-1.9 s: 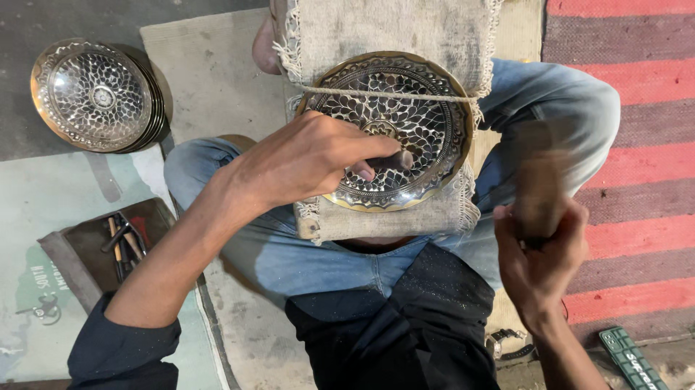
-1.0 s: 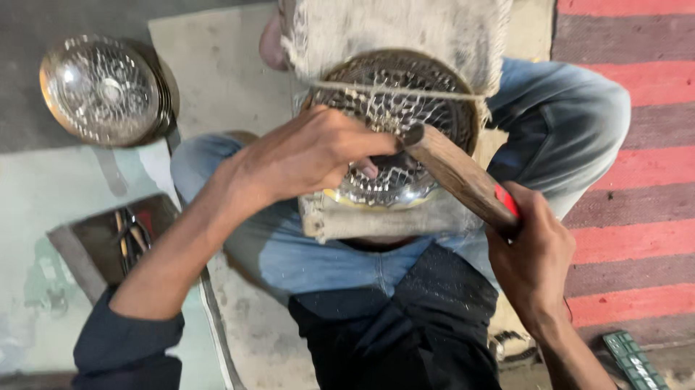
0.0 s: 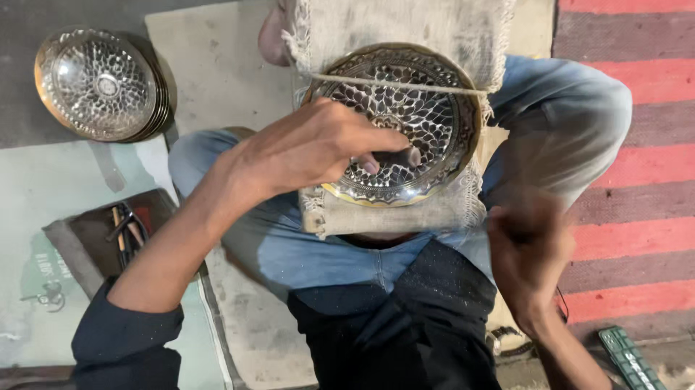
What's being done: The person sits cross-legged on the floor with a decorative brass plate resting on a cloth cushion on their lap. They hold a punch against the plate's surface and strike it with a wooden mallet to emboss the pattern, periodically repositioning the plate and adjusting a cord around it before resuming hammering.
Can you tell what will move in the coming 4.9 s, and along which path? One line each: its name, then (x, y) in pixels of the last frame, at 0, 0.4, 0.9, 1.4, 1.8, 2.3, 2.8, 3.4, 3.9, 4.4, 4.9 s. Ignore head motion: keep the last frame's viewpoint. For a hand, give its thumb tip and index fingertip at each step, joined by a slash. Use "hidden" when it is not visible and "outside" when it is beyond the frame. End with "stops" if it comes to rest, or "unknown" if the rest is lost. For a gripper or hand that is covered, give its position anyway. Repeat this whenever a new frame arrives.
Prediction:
wooden mallet stick with red tape: (534, 195) (628, 209) (616, 216) (509, 180) (474, 180) (556, 187) (479, 181) (577, 169) (496, 173) (618, 185) (542, 222)
metal punch: (401, 157) (400, 152) (407, 142) (414, 152) (408, 151) (407, 155) (407, 155) (413, 149) (411, 153) (426, 143) (433, 167)
left hand: (348, 140)/(399, 144) (344, 140)/(398, 140) (361, 141)/(406, 138) (375, 141)/(417, 141) (368, 145)/(416, 141) (375, 144)/(408, 148) (360, 139)/(409, 143) (363, 134)/(416, 138) (373, 139)/(414, 147) (366, 137)/(424, 134) (389, 144)/(441, 153)
right hand: (493, 210)/(520, 201) (527, 198)/(561, 191) (521, 225)/(563, 201) (508, 214)/(551, 196) (502, 215)/(527, 193) (502, 206)/(529, 191) (501, 206)/(519, 201) (515, 205)/(555, 198) (509, 206)/(538, 189) (511, 230)/(549, 203) (482, 268)/(520, 235)

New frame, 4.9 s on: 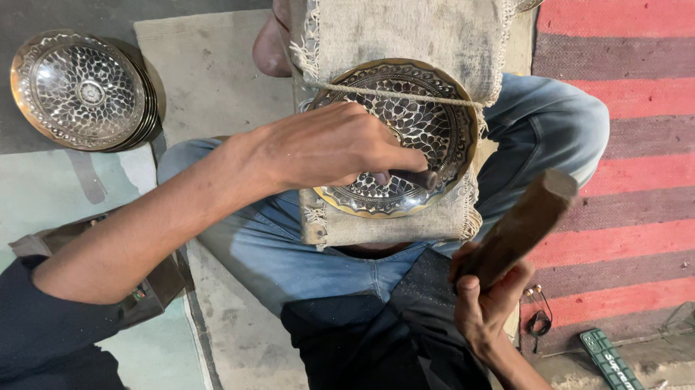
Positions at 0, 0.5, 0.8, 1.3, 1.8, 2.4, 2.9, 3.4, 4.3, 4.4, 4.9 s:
wooden mallet stick with red tape: (519, 230) (487, 223) (541, 242) (460, 220) (483, 222) (451, 215) (503, 228) (537, 252) (524, 223) (497, 215) (521, 237)
left hand: (373, 154)/(424, 163) (375, 151)/(427, 165) (374, 150)/(425, 161) (381, 151)/(417, 163) (370, 153)/(423, 162) (372, 147)/(404, 163) (363, 151)/(415, 164) (382, 157)/(423, 162) (383, 152)/(431, 158) stops
right hand: (464, 275)/(499, 242) (453, 256)/(498, 224) (460, 245)/(510, 217) (442, 244)/(482, 215) (443, 247)/(485, 216) (435, 244)/(475, 213) (457, 260)/(493, 237) (458, 242)/(505, 212) (475, 250)/(512, 220) (471, 245)/(513, 216) (458, 250)/(487, 222)

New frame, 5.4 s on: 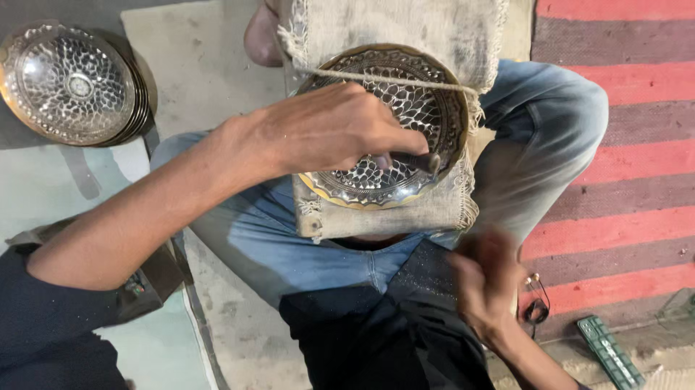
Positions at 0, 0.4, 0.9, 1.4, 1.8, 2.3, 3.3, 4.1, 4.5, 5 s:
wooden mallet stick with red tape: (494, 217) (535, 238) (524, 216) (501, 200) (590, 199) (504, 166) (567, 165) (554, 162) (520, 170) (612, 174)
metal punch: (419, 160) (418, 163) (419, 158) (411, 161) (406, 130) (405, 144) (410, 142) stops
left hand: (370, 135)/(420, 146) (387, 141)/(420, 156) (373, 140)/(430, 147) (373, 128)/(420, 147) (353, 130)/(408, 124) (359, 129)/(405, 130) (361, 119)/(411, 130) (361, 114)/(411, 132) (359, 122)/(412, 130) (373, 132)/(416, 133)
right hand: (450, 244)/(472, 227) (454, 249)/(490, 213) (474, 251)/(499, 221) (463, 243)/(493, 214) (498, 233)/(543, 197) (492, 190)/(531, 160) (495, 181)/(527, 153) (499, 178)/(530, 151) (497, 181)/(529, 159) (518, 175)/(563, 159)

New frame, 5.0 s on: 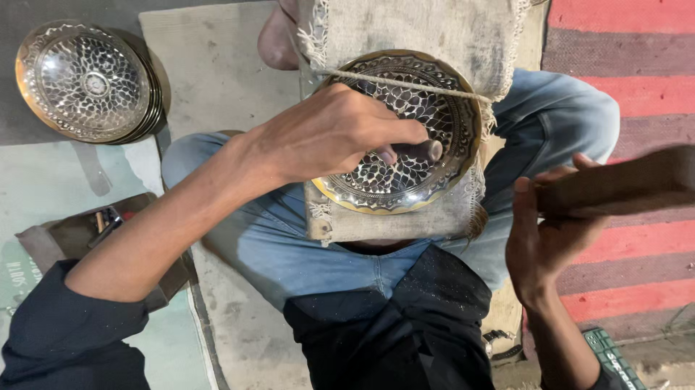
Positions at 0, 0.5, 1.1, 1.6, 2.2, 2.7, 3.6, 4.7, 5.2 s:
wooden mallet stick with red tape: (619, 186) (619, 179) (619, 159) (449, 88) (424, 79) (407, 117) (483, 34) (631, 41) (475, 104)
metal punch: (418, 149) (401, 111) (330, 153) (327, 154) (328, 158) (328, 161) (331, 152) (369, 137) (370, 138)
left hand: (379, 138)/(422, 139) (388, 116)/(423, 105) (347, 158)/(332, 145) (328, 162)/(327, 141) (326, 172)/(328, 146) (328, 175)/(332, 159) (328, 163)/(332, 142) (357, 149)/(371, 122) (357, 150)/(369, 124)
right hand: (523, 184)/(569, 170) (519, 190)/(568, 166) (586, 160)/(632, 118) (544, 71)/(509, 32) (494, 94)/(457, 51) (495, 106)/(467, 70) (512, 84)/(522, 25) (557, 134)/(564, 74) (551, 107)/(547, 52)

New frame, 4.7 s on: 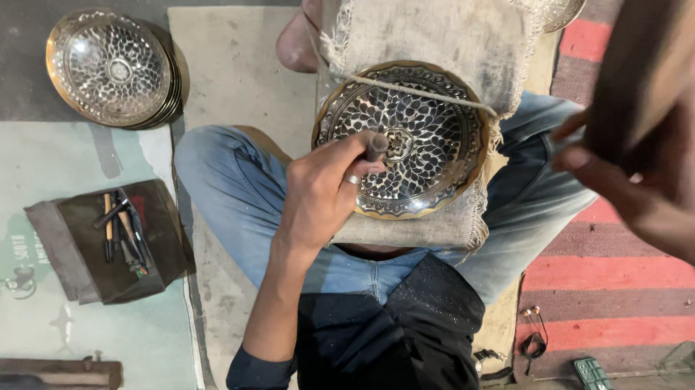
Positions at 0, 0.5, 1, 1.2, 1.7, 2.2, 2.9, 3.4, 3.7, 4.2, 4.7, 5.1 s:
wooden mallet stick with red tape: (641, 76) (483, 124) (536, 106) (533, 104) (459, 133) (489, 123) (551, 113) (561, 78) (489, 122) (646, 86) (513, 63) (447, 109)
metal punch: (376, 147) (377, 149) (374, 150) (373, 149) (371, 155) (376, 151) (375, 152) (372, 146) (372, 148) (308, 140) (345, 162) (348, 162)
left hand: (363, 158)/(379, 133) (363, 159)/(377, 135) (355, 164)/(373, 133) (355, 164)/(374, 137) (351, 166)/(372, 131) (354, 168)/(376, 139) (348, 168)/(377, 135) (363, 156)/(376, 132) (359, 161)/(376, 137) (341, 151)/(320, 136) (349, 175)/(349, 154) (353, 169)/(357, 157)
right hand: (562, 160)/(573, 103) (558, 134)/(557, 80) (541, 133)/(537, 103) (536, 135)/(534, 106) (530, 141)/(528, 108) (526, 139)/(545, 109) (542, 140)/(532, 110) (537, 130)/(575, 109) (551, 124)/(552, 116) (562, 139)/(590, 138) (582, 100)/(590, 87) (558, 79)/(544, 41)

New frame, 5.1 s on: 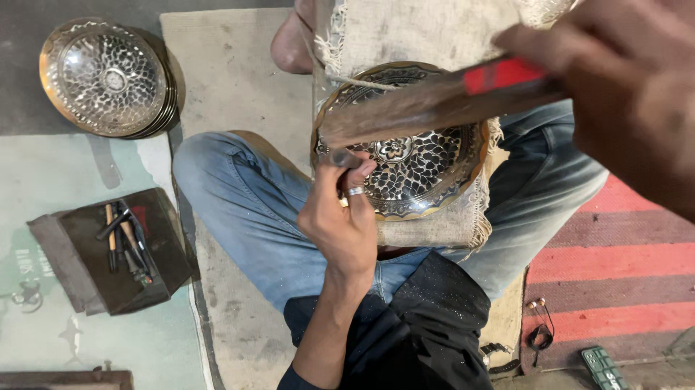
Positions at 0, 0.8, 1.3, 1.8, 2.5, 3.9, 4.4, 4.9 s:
wooden mallet stick with red tape: (445, 102) (449, 103) (446, 94) (450, 104) (590, 22) (489, 65) (471, 88) (453, 66)
metal punch: (347, 159) (355, 164) (351, 162) (355, 165) (336, 169) (360, 151) (363, 161) (360, 155)
left hand: (353, 166)/(356, 154) (357, 173)/(359, 159) (352, 188)/(355, 159) (353, 183)/(360, 163) (353, 169)/(347, 161) (359, 168)/(365, 145) (359, 180)/(368, 155) (358, 173)/(362, 155)
right hand: (556, 67)/(541, 29) (543, 32)/(488, 12) (546, 59)/(516, 43) (554, 61)/(506, 52) (544, 74)/(534, 33) (568, 70)/(532, 36) (557, 67)/(529, 40) (550, 64)/(524, 51)

